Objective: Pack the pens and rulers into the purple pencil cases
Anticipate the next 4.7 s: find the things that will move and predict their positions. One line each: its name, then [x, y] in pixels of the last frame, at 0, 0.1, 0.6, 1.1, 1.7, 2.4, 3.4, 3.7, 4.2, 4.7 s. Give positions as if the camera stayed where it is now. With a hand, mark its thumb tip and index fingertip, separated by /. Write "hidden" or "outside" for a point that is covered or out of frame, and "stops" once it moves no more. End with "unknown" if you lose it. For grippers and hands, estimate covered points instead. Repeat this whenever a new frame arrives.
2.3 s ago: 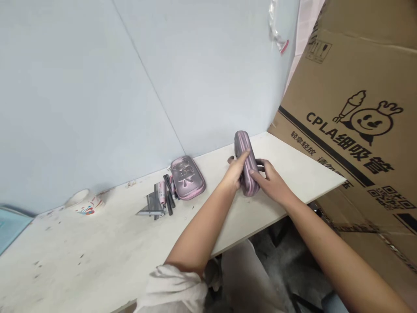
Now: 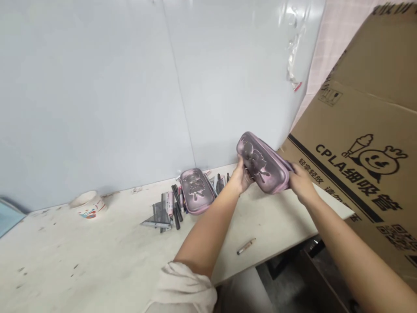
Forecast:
purple pencil case: [263, 163] [262, 166] [233, 176] [216, 168] [281, 182] [262, 184] [251, 178] stops
thick pink tube: hidden hidden hidden hidden hidden hidden [217, 169] [219, 168] [212, 183] [218, 215]
small beige pen: [246, 246] [246, 246] [246, 246] [246, 246] [231, 224] [226, 215] [226, 205] stops
left hand: [245, 156]/[257, 163] [246, 154]/[256, 159] [219, 164]/[228, 165] [199, 160]/[210, 158] [279, 182]/[267, 171] [222, 212]/[224, 209] unknown
right hand: [283, 169]/[278, 160] [282, 175]/[274, 166] [247, 207]/[247, 190] [240, 200]/[243, 212] [292, 170]/[295, 167] [266, 181]/[268, 176] [219, 169]/[219, 167] [225, 176]/[227, 185] [234, 205]/[238, 207] [230, 188]/[234, 187]

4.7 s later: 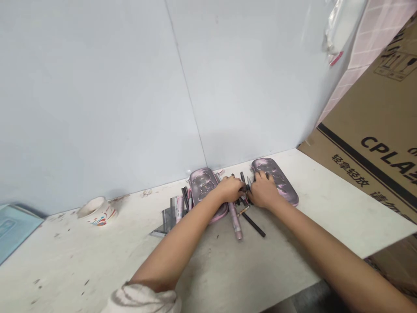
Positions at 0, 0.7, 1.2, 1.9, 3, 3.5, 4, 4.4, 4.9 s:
slim pink pen: hidden [273, 183] [269, 196] [260, 202] [260, 193] [257, 194] [273, 189] [271, 189] [271, 193]
left hand: [244, 195]/[243, 193] [249, 189]/[248, 185] [255, 200]/[261, 196] [255, 204]/[251, 215] [251, 197]/[250, 200] [248, 197]/[246, 200] [238, 191]/[234, 197] [243, 190]/[243, 191] [253, 199]/[253, 195]
right hand: [247, 191]/[252, 189] [283, 190]/[282, 189] [276, 201]/[275, 199] [277, 205]/[270, 202] [277, 189]/[274, 187] [268, 191]/[266, 188] [282, 191]/[275, 188] [279, 193]/[272, 188] [281, 196]/[277, 194]

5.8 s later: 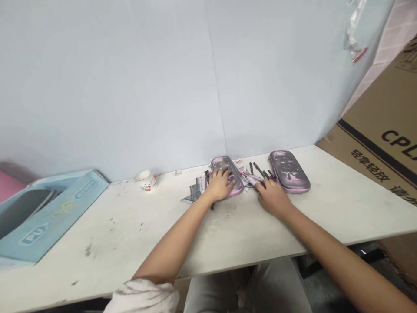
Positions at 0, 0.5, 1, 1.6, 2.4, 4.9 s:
purple pencil case: [226, 176] [213, 183] [226, 183] [200, 175] [200, 182] [213, 177]
left hand: [235, 181]/[232, 172] [225, 190]/[224, 180] [236, 193]/[237, 181] [201, 175]/[197, 167] [206, 190]/[209, 176] [201, 181]/[204, 179]
right hand: [261, 194]/[255, 187] [238, 194]/[236, 189] [241, 185]/[245, 190] [225, 191]/[224, 176] [226, 190]/[228, 186] [244, 174]/[243, 177]

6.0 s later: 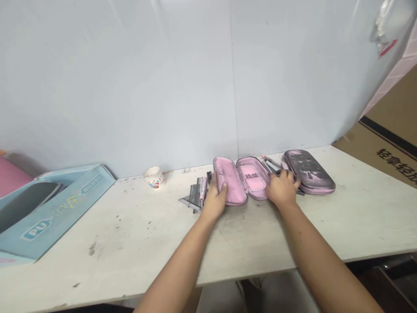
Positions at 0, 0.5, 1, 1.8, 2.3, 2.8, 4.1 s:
purple pencil case: [241, 180] [259, 178] [261, 180] stops
thick pink tube: [203, 190] [203, 190] [201, 181] [210, 202] [188, 197] [159, 204] [180, 198]
left hand: [228, 183]/[220, 172] [243, 202]/[240, 189] [205, 188]/[202, 188] [215, 186]/[220, 198] [187, 181]/[200, 191] [157, 184]/[168, 189] [191, 200]/[197, 193]
right hand: [273, 183]/[270, 178] [289, 181]/[287, 175] [249, 178]/[247, 173] [215, 184]/[211, 182] [216, 170]/[214, 168] [180, 192]/[184, 187] [210, 207]/[210, 203]

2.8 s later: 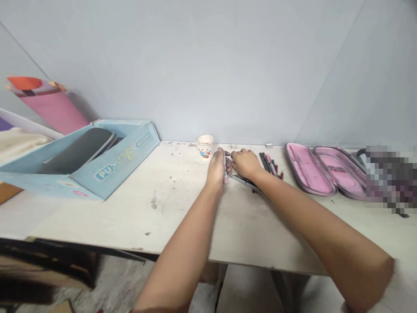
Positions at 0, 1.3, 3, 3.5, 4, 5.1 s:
thick pink tube: [225, 168] [245, 166] [266, 165] [263, 167] [258, 168] [238, 170]
left hand: [222, 146]/[229, 155] [255, 172]/[259, 166] [270, 171]/[268, 174] [271, 170]/[271, 168] unknown
right hand: [232, 162]/[234, 158] [286, 183]/[281, 180] [276, 158]/[273, 152] [272, 161]/[271, 157] [267, 166]/[255, 164] [264, 167]/[251, 182]

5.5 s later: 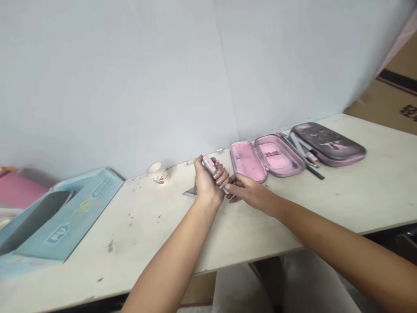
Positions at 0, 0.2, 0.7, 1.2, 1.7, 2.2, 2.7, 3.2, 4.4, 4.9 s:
thick pink tube: [216, 175] [243, 155] [267, 154] [286, 153] stops
thick black marker: hidden hidden [216, 182] [214, 186] [211, 191] [235, 177] [292, 156] [292, 162] [277, 165] [277, 165]
slim pink pen: hidden hidden hidden hidden hidden hidden [222, 168] [218, 170] [223, 174] [203, 175]
left hand: [204, 156]/[214, 163] [238, 136]/[248, 144] [285, 156]/[279, 151] [223, 176]/[230, 172] [208, 185]/[211, 185] [241, 169]/[244, 167] [286, 164]/[282, 150] [225, 172]/[217, 171] [233, 176]/[237, 181] [198, 166]/[199, 166]
right hand: [224, 186]/[225, 187] [255, 169]/[258, 169] [292, 154]/[298, 152] [289, 162]/[293, 158] [213, 196]/[219, 190] [243, 188]/[246, 180] [294, 157]/[296, 157] [288, 168]/[289, 165] [230, 167]/[227, 160] [234, 171]/[234, 174]

